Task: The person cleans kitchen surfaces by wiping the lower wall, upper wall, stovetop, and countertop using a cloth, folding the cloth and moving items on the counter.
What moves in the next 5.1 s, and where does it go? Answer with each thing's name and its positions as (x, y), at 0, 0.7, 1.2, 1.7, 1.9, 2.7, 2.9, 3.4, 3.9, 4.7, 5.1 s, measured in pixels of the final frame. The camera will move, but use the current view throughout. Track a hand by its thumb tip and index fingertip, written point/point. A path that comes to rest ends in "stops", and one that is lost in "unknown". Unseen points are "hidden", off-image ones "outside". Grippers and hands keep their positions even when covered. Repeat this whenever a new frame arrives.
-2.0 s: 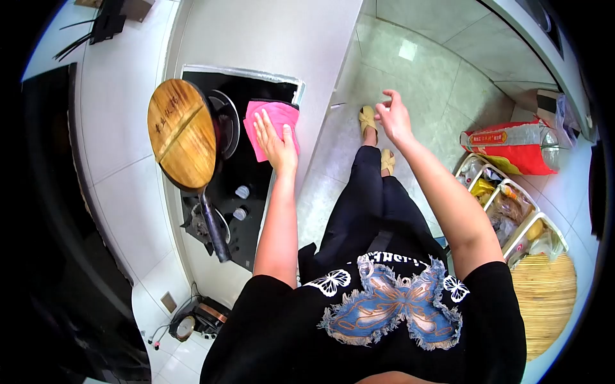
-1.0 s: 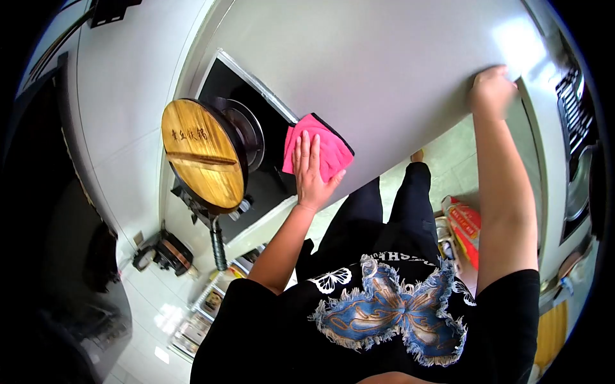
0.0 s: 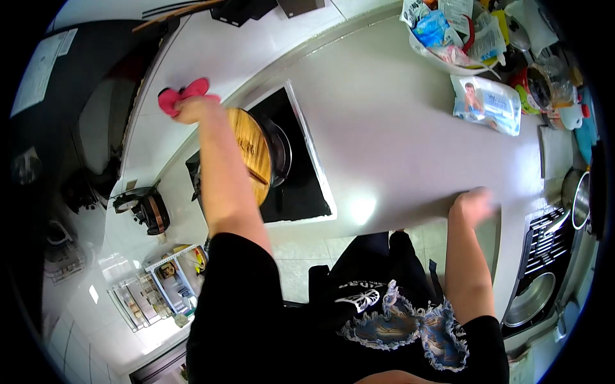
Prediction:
pink cloth with black trim: (184, 97) (245, 53) (328, 29) (362, 14) (370, 7) (317, 64) (311, 91) (356, 51) (403, 182) (358, 152) (341, 107)
left hand: (179, 103)/(176, 101) (256, 55)/(228, 53) (346, 32)/(316, 28) (374, 19)/(347, 10) (387, 16)/(361, 3) (321, 69)/(305, 57) (327, 94)/(304, 79) (374, 49)/(356, 36) (411, 197)/(424, 184) (375, 170)/(372, 149) (352, 121)/(349, 98)
right hand: (489, 196)/(487, 206) (489, 193)/(486, 208) (488, 193)/(486, 206) (486, 194)/(485, 207) (486, 194)/(485, 208) (487, 193)/(486, 208) (487, 191)/(486, 207) (485, 190)/(485, 204) (475, 189)/(478, 191) stops

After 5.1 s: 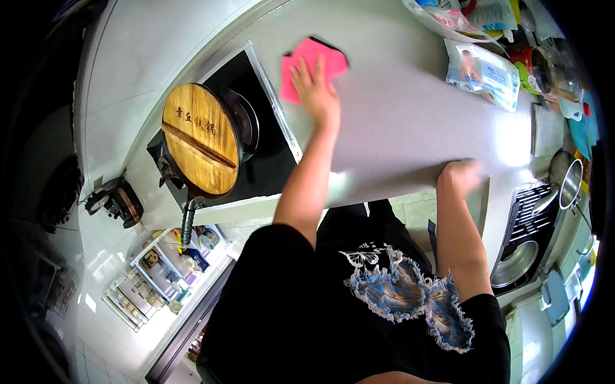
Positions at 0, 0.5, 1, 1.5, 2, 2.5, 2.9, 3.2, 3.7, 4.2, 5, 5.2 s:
pink cloth with black trim: (313, 68) (231, 63) (326, 21) (421, 91) (297, 74) (425, 119) (312, 119) (357, 171) (318, 185) (319, 166) (477, 94) (459, 105)
left hand: (327, 85)/(323, 58) (240, 51)/(216, 55) (351, 27)/(341, 7) (434, 124)/(444, 108) (323, 79)/(313, 59) (436, 144)/(442, 127) (340, 123)/(327, 102) (364, 188)/(371, 173) (313, 197)/(331, 190) (322, 183)/(341, 178) (479, 112)/(500, 108) (453, 124)/(477, 121)
right hand: (466, 161)/(468, 163) (469, 161)/(468, 166) (475, 162)/(472, 174) (477, 167)/(472, 180) (478, 167)/(472, 180) (481, 166)/(474, 175) (485, 156)/(478, 164) (489, 149)/(484, 158) (470, 178)/(467, 178) (418, 221)/(417, 218) (425, 245)/(424, 242) (431, 231)/(430, 227)

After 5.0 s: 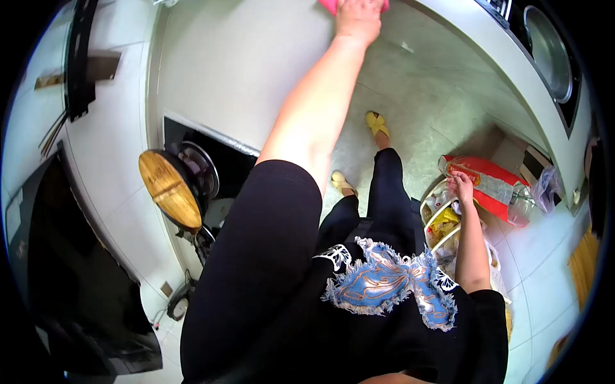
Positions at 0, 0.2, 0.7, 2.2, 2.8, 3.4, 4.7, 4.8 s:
pink cloth with black trim: (352, 5) (345, 32) (322, 139) (321, 83) (283, 209) (327, 125) (364, 130) (353, 96)
left hand: (373, 18)/outside (360, 52)/(374, 27) (326, 154)/(333, 134) (344, 93)/(344, 72) (296, 214)/(291, 203) (338, 139)/(345, 120) (360, 174)/(350, 145) (330, 181)/(323, 163)
right hand: (455, 182)/(453, 178) (449, 165)/(446, 161) (406, 149)/(402, 145) (434, 154)/(429, 149) (414, 156)/(410, 151) (415, 152)/(411, 148) (369, 127)/(362, 114) (350, 105)/(344, 91)

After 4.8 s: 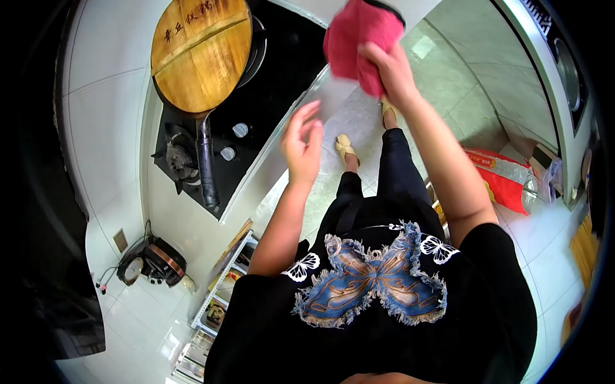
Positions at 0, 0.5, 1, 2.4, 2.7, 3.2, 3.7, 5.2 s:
pink cloth with black trim: (362, 43) (298, 72) (326, 104) (460, 119) (420, 108) (394, 73) (368, 106) (350, 32)
left hand: (319, 125)/(316, 103) (301, 179)/(306, 168) (302, 176)/(309, 171) (437, 99)/(443, 80) (396, 67)/(402, 63) (283, 4)/(321, 10) (341, 124)/(342, 92) (321, 153)/(319, 138)
right hand: (357, 49)/(354, 39) (281, 96)/(269, 79) (326, 120)/(315, 120) (482, 108)/(474, 96) (471, 115)/(472, 101) (496, 56)/(484, 22) (397, 119)/(392, 85) (348, 35)/(343, 38)

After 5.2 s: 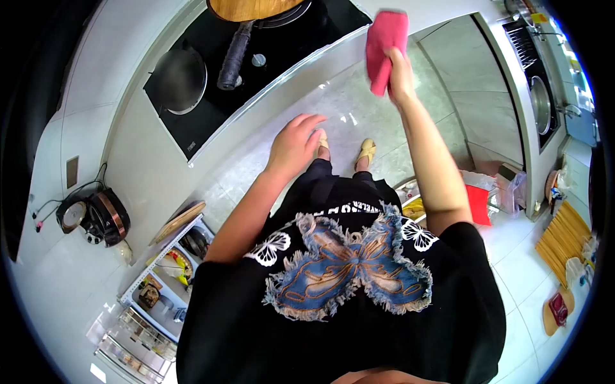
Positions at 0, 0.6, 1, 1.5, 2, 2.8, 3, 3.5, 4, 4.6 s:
pink cloth with black trim: (385, 49) (335, 50) (433, 37) (369, 65) (446, 66) (415, 35) (429, 28) outside outside outside
left hand: (321, 136)/(325, 122) (315, 171)/(320, 162) (310, 155)/(315, 148) (341, 150)/(346, 145) (392, 115)/(398, 113) (447, 57)/(444, 26) (459, 46)/(454, 18) outside outside (465, 5)/outside
right hand: (384, 50)/(377, 52) (321, 71)/(313, 49) (426, 38)/(427, 36) (369, 83)/(358, 69) (472, 73)/(467, 67) (468, 89)/(466, 86) (480, 74)/(479, 72) (491, 28)/(491, 42) stops

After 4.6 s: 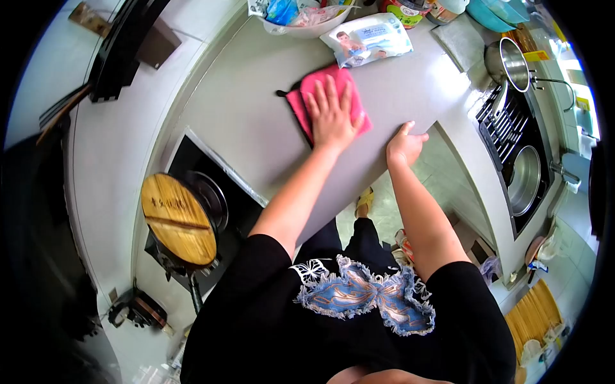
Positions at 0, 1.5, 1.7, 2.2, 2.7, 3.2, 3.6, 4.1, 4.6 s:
pink cloth with black trim: (328, 104) (333, 142) (345, 181) stops
pack of wet wipes: (368, 39) (368, 39) (368, 39) (370, 42) (285, 102) (224, 135) stops
white bowl of seasoning packets: (301, 13) (301, 13) (301, 13) (301, 13) (301, 13) (301, 13) (292, 10) (236, 62) (234, 62)
left hand: (361, 113)/(346, 83) (366, 148)/(350, 121) (378, 196)/(372, 168) (360, 73)/(351, 42) (260, 130)/(262, 116) (243, 95)/(221, 86) (262, 36)/(261, 40) (202, 91)/(192, 87) (368, 205)/(365, 177)
right hand: (411, 122)/(422, 137) (405, 128)/(417, 141) (406, 127)/(416, 140) (405, 130)/(417, 143) stops

